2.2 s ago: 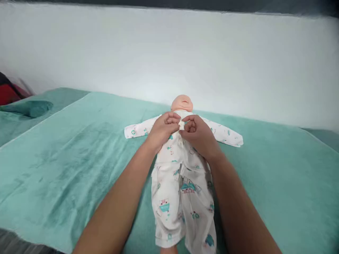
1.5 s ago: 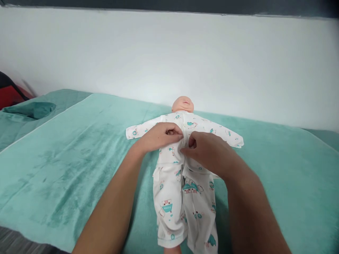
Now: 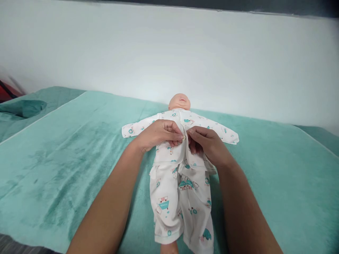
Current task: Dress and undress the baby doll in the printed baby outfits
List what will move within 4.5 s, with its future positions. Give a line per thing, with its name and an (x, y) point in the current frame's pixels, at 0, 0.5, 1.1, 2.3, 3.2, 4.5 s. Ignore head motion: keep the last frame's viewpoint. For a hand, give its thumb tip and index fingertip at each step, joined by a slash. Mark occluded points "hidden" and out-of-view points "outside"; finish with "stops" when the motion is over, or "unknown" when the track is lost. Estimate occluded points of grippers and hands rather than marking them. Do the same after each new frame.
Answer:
left hand: (185, 139)/(181, 138) (187, 140)/(181, 137) (183, 141)/(180, 135) (182, 140)/(182, 135) (182, 138)/(183, 135) (162, 204)/(161, 198)
right hand: (188, 131)/(189, 143) (183, 146)/(184, 139) (183, 147)/(185, 138) (182, 145)/(187, 140) (184, 135)/(186, 134) (215, 239)/(213, 223)

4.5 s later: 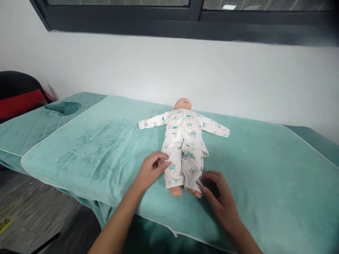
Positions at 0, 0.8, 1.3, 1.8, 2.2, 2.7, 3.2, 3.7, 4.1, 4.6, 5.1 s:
left hand: (169, 163)/(168, 162) (167, 190)/(169, 185) (159, 198)/(163, 190) (199, 192)/(200, 182) (199, 192)/(201, 186) (196, 190)/(198, 181) (182, 201)/(192, 200) (175, 194)/(182, 185) (173, 193)/(179, 188) (177, 194)/(183, 188) (159, 167)/(162, 164)
right hand: (203, 186)/(202, 178) (178, 196)/(174, 192) (196, 205)/(196, 190) (204, 194)/(200, 191) (204, 193)/(204, 190) (210, 202)/(209, 202) (211, 207)/(211, 214) (213, 205)/(210, 207) (212, 204)/(209, 206) (209, 202)/(209, 191) (208, 204)/(205, 205)

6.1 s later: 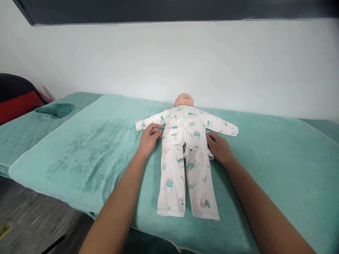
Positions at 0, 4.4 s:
left hand: (160, 133)/(161, 129) (175, 112)/(180, 108)
right hand: (206, 136)/(205, 142) (191, 105)/(190, 100)

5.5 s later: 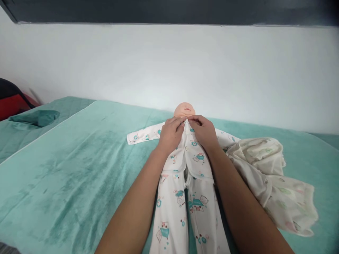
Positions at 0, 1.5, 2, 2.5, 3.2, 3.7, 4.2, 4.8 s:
left hand: (183, 125)/(188, 120) (188, 121)/(187, 123) (189, 120)/(187, 121) (186, 120)/(186, 120) stops
right hand: (191, 122)/(188, 121) (191, 123)/(190, 121) (191, 121)/(190, 121) (191, 122)/(190, 124) (191, 122)/(189, 124) (192, 122)/(193, 128) (192, 121)/(190, 124) (193, 122)/(190, 120)

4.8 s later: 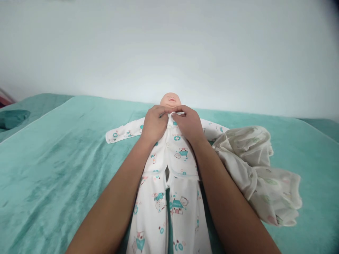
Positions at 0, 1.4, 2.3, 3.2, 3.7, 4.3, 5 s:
baby doll: (169, 143) (169, 143) (169, 143) (169, 143) (172, 144) (178, 144) (182, 144)
white printed baby shirt: (168, 146) (166, 148) (189, 142) (188, 146) (137, 150) (138, 152) (144, 150)
left hand: (166, 115)/(174, 113) (169, 134)/(170, 132) (160, 128)/(148, 131) (145, 126)/(156, 116) (138, 123)/(145, 118) (133, 124)/(142, 118) (135, 129)/(138, 115)
right hand: (175, 115)/(172, 112) (168, 122)/(171, 126) (198, 112)/(200, 124) (226, 133)/(225, 126) (156, 126)/(153, 117) (150, 126)/(151, 117) (162, 113)/(162, 105)

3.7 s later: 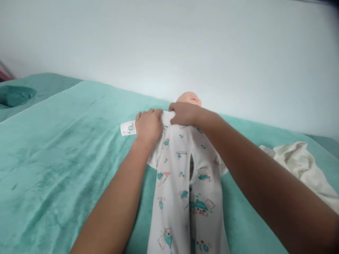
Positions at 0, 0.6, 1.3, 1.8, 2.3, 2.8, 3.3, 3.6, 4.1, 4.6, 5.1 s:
baby doll: (186, 143) (192, 143) (200, 144) (187, 141) (188, 140) (183, 133) (184, 134) (184, 136) (189, 140) stops
white printed baby shirt: (156, 145) (156, 147) (161, 145) (154, 145) (228, 145) (240, 153) (242, 146) (237, 146) (242, 158) stops
white printed baby pants: (188, 190) (188, 190) (188, 190) (188, 190) (188, 190) (188, 190) (188, 190) (188, 190) (188, 190) (186, 195) (187, 209)
left hand: (156, 117)/(162, 113) (151, 118)/(159, 112) (151, 123)/(156, 109) (155, 120)/(160, 113) (157, 122)/(160, 110) (218, 132)/(215, 130) (208, 112)/(211, 111) (206, 111)/(208, 111) (209, 117)/(207, 115) (188, 128)/(181, 120) (179, 140)/(171, 141)
right hand: (175, 122)/(170, 113) (168, 122)/(167, 113) (186, 110)/(185, 102) (195, 110)/(188, 107) (227, 134)/(222, 125) (224, 129)/(224, 122) (239, 132)/(243, 126) (241, 131)/(247, 128) unknown

